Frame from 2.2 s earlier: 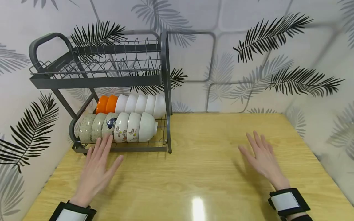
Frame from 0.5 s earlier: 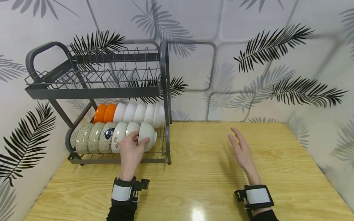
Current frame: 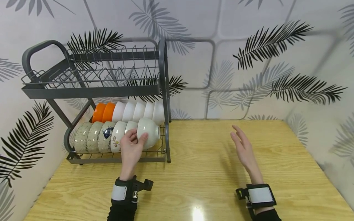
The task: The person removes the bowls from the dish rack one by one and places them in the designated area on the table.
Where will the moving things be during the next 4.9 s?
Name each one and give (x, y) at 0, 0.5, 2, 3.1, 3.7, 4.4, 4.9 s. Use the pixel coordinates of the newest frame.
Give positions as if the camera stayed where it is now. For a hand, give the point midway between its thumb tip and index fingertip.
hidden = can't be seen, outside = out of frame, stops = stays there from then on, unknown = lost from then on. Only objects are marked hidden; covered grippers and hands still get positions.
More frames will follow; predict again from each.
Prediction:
pale green bowl with dark rim: (148, 133) (146, 131) (183, 140) (203, 155) (201, 160) (201, 162) (205, 155)
left hand: (148, 130) (145, 128) (183, 145) (199, 166) (195, 167) (198, 167) (198, 160)
right hand: (229, 127) (230, 127) (216, 134) (211, 145) (211, 150) (210, 152) (213, 146)

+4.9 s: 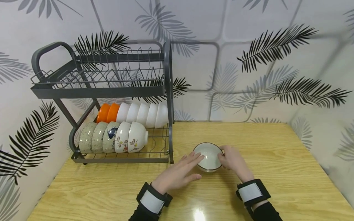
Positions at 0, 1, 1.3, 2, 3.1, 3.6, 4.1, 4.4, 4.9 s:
pale green bowl with dark rim: (208, 157) (211, 144) stops
white floral bowl with dark rim: (137, 137) (137, 137) (137, 137) (137, 137) (138, 136) (139, 135) (141, 135) (143, 133) (146, 130)
left hand: (201, 161) (202, 161) (201, 156) (158, 137) (140, 132) (141, 133) (142, 133) (144, 132) (145, 130)
right hand: (216, 148) (218, 136) (219, 134) (220, 137) unknown

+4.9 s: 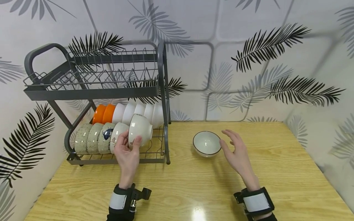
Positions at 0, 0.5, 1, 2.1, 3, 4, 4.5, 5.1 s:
white floral bowl with dark rim: (141, 131) (147, 128) (161, 135) (188, 156) (191, 156) (202, 143) (208, 139) (211, 140)
left hand: (141, 131) (148, 133) (165, 142) (188, 165) (187, 165) (190, 156) stops
right hand: (219, 134) (218, 133) (213, 137) (190, 163) (191, 168) (198, 155) (203, 149) (206, 148)

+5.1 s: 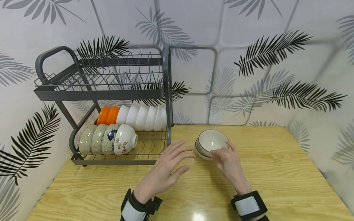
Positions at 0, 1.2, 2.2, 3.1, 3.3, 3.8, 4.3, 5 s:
left hand: (192, 157) (190, 157) (151, 136) (136, 134) (134, 135) (130, 136) stops

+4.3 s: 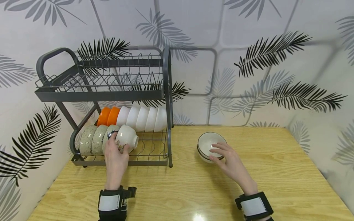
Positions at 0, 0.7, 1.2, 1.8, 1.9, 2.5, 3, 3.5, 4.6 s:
white floral bowl with dark rim: (127, 139) (128, 138) (128, 138) (130, 136) (130, 135) (134, 130) (149, 131) (164, 138) (185, 153)
left hand: (128, 137) (130, 139) (130, 138) (131, 136) (131, 135) (134, 134) (146, 138) (161, 146) (184, 161)
right hand: (208, 151) (208, 150) (208, 151) (208, 149) (209, 148) (211, 143) (212, 142) (212, 143) (198, 152)

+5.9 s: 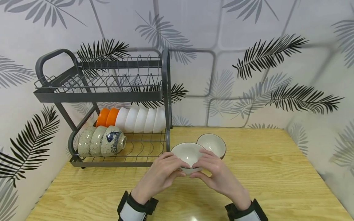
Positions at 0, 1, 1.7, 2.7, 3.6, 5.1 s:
white floral bowl with dark rim: (189, 158) (196, 152) (208, 146) (213, 145) stops
left hand: (188, 167) (186, 160) (186, 161) (185, 163) (176, 152) (126, 136)
right hand: (190, 168) (196, 164) (204, 156) (209, 155) (208, 154) (217, 146)

